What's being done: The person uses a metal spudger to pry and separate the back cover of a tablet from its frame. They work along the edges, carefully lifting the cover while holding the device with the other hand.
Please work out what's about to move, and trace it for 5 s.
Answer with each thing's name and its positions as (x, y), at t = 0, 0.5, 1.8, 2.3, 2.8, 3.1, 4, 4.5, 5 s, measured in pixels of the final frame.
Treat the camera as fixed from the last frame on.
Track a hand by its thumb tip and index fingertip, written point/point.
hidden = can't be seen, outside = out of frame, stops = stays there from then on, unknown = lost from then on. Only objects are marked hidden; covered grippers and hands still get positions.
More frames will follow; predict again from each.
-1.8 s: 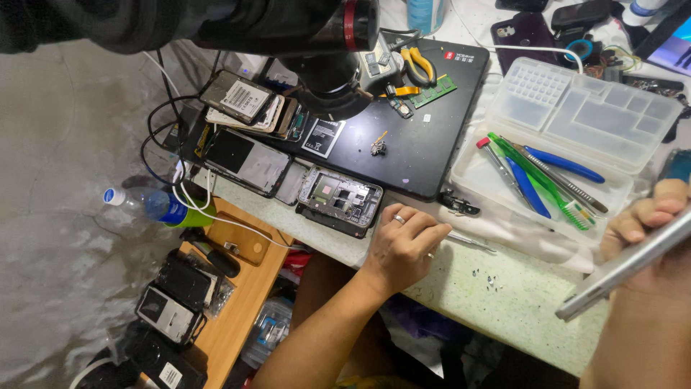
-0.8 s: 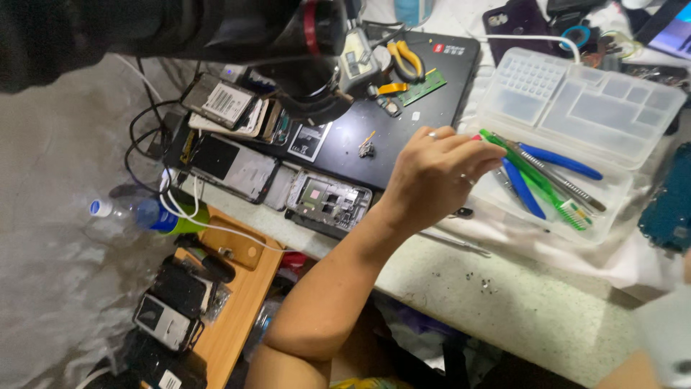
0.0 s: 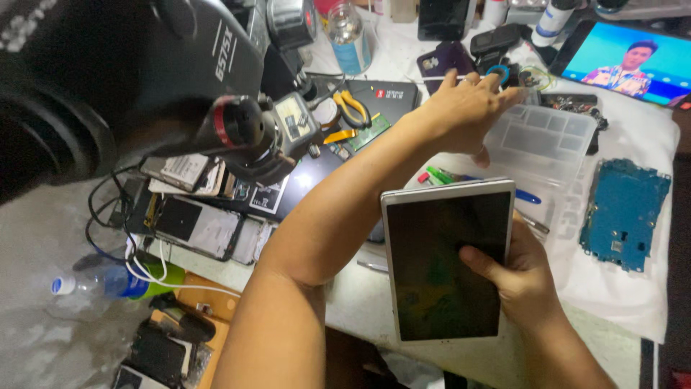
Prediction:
white and silver tablet: (448, 263) (433, 279) (428, 298) (427, 299) (430, 294) (432, 291) (456, 287) (464, 281) (469, 280)
clear plastic tool box with hinged lid: (524, 173) (517, 191) (493, 198) stops
small thin metal pry tool: hidden hidden hidden hidden hidden hidden hidden (382, 247) (394, 268)
left hand: (479, 163)/(524, 86) (463, 168)/(475, 172) (568, 131)/(556, 131) (574, 105)/(584, 102) (582, 94)/(580, 97) (584, 102)/(584, 95) (599, 75)/(605, 67) (372, 243)/(370, 236) (387, 268)/(380, 267)
right hand: (466, 254)/(475, 214) (452, 270)/(456, 216) (447, 292)/(443, 241) (449, 291)/(446, 241) (454, 288)/(453, 233) (453, 284)/(453, 228) (481, 266)/(477, 220) (485, 239)/(464, 215) (480, 228)/(461, 237)

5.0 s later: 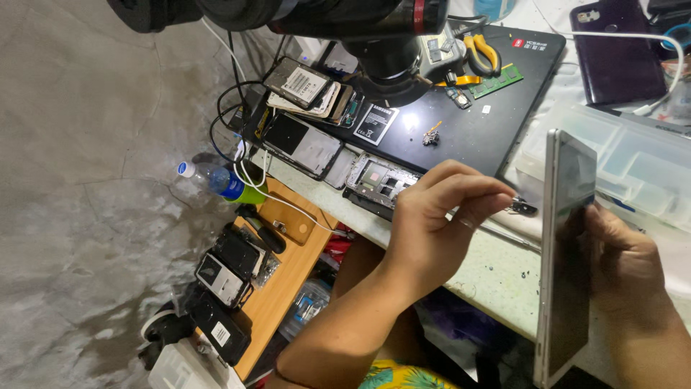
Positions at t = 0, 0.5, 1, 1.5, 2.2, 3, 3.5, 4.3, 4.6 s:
white and silver tablet: (566, 256) (565, 255) (567, 247) (562, 249) (576, 224) (586, 221) (585, 218) (578, 231) (537, 250)
small thin metal pry tool: (515, 201) (538, 242) (525, 266) (521, 264) (508, 261) (516, 255) (510, 252) hidden hidden
left hand: (506, 201)/(499, 198) (527, 253)/(509, 257) (524, 282)/(508, 288) (521, 276)/(504, 284) (497, 257)/(488, 261) (503, 247)/(497, 249) (505, 247)/(498, 248) (477, 238)/(465, 235) (481, 250)/(476, 243)
right hand: (598, 204)/(568, 210) (600, 205)/(577, 211) (603, 202)/(581, 208) (599, 203)/(579, 211) (619, 204)/(599, 180) (629, 198)/(601, 182) (626, 200)/(602, 179) (597, 253)/(610, 208) (560, 285)/(554, 246)

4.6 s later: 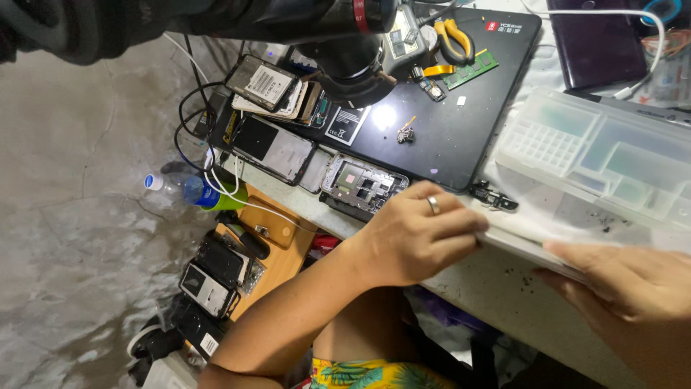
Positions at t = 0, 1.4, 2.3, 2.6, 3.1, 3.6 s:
white and silver tablet: (534, 249) (523, 240) (532, 244) (534, 245) (540, 244) (534, 241)
left hand: (474, 252)/(469, 246) (450, 228)/(434, 228) (506, 247)/(483, 248) (504, 245)/(490, 242) (519, 251)/(514, 237) (508, 248)/(512, 229)

